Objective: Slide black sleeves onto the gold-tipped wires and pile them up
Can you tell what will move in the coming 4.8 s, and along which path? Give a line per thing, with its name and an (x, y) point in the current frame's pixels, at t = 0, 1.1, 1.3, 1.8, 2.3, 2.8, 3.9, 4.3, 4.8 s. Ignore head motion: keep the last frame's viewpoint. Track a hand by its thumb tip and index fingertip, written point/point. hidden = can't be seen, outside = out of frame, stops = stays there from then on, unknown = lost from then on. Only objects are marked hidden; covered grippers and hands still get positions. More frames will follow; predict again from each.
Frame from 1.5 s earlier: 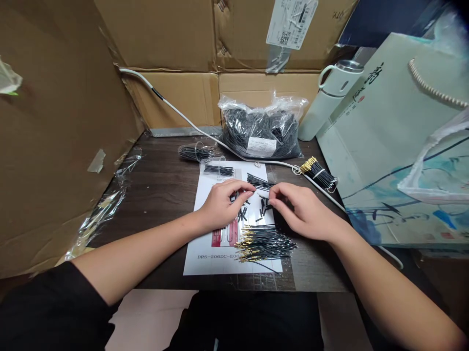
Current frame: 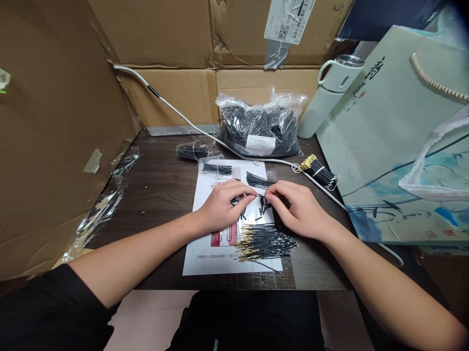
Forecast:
left hand: (254, 198)/(259, 199) (248, 195)/(249, 199) (242, 201)/(245, 200) (260, 220)/(257, 219) (252, 195)/(253, 195) (252, 194)/(252, 194) (254, 198)/(254, 198) stops
right hand: (269, 196)/(267, 202) (276, 190)/(275, 194) (276, 189)/(273, 193) (273, 192)/(271, 195) (277, 189)/(275, 193) (274, 193)/(271, 196) (271, 197)/(267, 200) stops

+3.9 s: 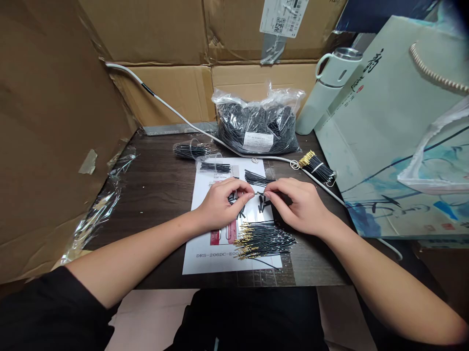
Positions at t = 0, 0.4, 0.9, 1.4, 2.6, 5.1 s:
left hand: (252, 195)/(253, 195) (253, 195)/(253, 196) (254, 197)/(255, 196) (254, 197)/(254, 196) (253, 196)/(253, 195) (244, 199)/(246, 202)

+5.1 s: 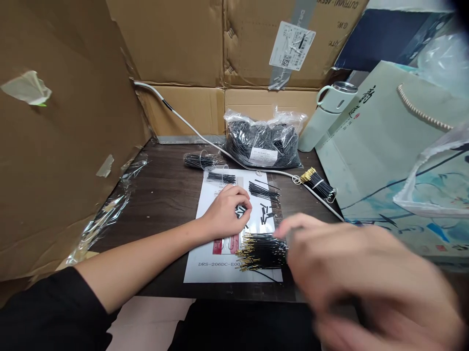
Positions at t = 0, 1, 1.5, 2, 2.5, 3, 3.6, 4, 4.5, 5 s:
left hand: (248, 209)/(250, 213) (252, 200)/(253, 201) (252, 199)/(253, 195) (253, 200)/(254, 197) (256, 204)/(258, 197) (256, 206)/(259, 197) (256, 205)/(257, 199) stops

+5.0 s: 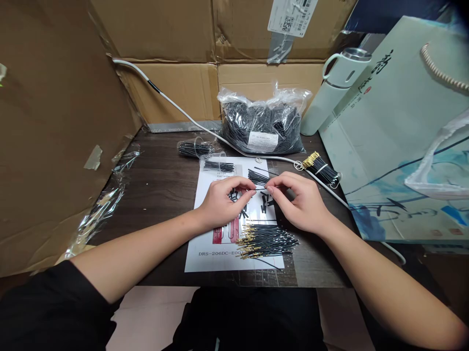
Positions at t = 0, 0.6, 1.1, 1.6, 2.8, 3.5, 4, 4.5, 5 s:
gold-tipped black wire: (262, 189) (263, 175) (262, 171) hidden hidden hidden hidden hidden hidden
left hand: (254, 193)/(255, 189) (249, 193)/(249, 181) (246, 193)/(249, 194) (248, 196)/(251, 198) (251, 187)/(253, 185) (253, 191)/(256, 191) stops
right hand: (270, 188)/(267, 191) (274, 179)/(272, 183) (267, 175)/(263, 176) (267, 220)/(269, 224) (275, 190)/(269, 192) (273, 191)/(269, 195) (269, 192)/(266, 196) (270, 192)/(266, 195) (272, 189)/(270, 194)

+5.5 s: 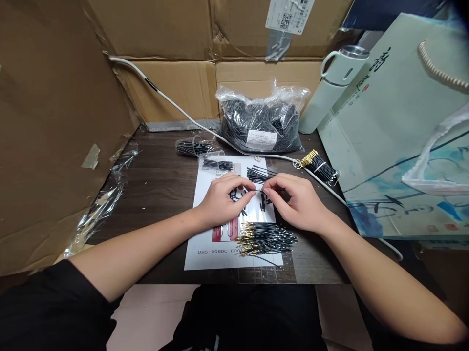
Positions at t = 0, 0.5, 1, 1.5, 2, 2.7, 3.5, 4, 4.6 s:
banded bundle of black wires: (218, 164) (218, 164) (218, 164) (218, 164) (218, 164) (218, 164) (218, 165) (217, 165) (236, 172)
gold-tipped black wire: (261, 190) (261, 190) (261, 181) (258, 170) hidden hidden hidden hidden hidden
left hand: (253, 192)/(255, 192) (254, 193)/(255, 191) (249, 190)/(250, 183) (245, 188)/(247, 184) (244, 188)/(247, 185) (244, 188)/(247, 186) (236, 176)/(238, 171) (217, 176)/(220, 150) (234, 180)/(239, 158)
right hand: (268, 190)/(265, 194) (268, 190)/(265, 194) (269, 182)/(267, 186) (265, 174)/(263, 174) (281, 175)/(276, 175) (269, 182)/(267, 179) (274, 178)/(271, 181) (275, 180)/(272, 183) (271, 185)/(273, 189)

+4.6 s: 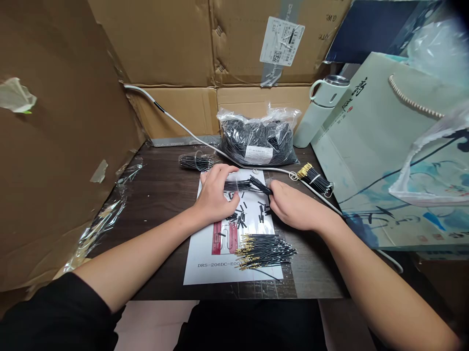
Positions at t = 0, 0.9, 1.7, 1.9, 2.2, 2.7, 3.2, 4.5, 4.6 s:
banded bundle of black wires: (236, 185) (247, 195) (244, 192) (244, 192) (244, 192) (245, 192) (246, 192) (238, 180) (236, 178)
loose bunch of sleeved black wires: (261, 186) (255, 197) hidden hidden hidden hidden hidden hidden hidden
left hand: (234, 192)/(239, 172) (242, 204)/(253, 185) (241, 199)/(243, 179) (241, 199)/(243, 179) (242, 200)/(244, 180) (243, 199)/(244, 178) (251, 198)/(250, 178) (244, 191)/(244, 170) (240, 187)/(241, 168)
right hand: (270, 198)/(272, 201) (264, 204)/(262, 204) (271, 203)/(270, 195) (269, 203)/(271, 206) (261, 198)/(264, 202) (258, 199)/(261, 184) (261, 195)/(260, 181) (266, 189)/(267, 180) (265, 196)/(266, 192)

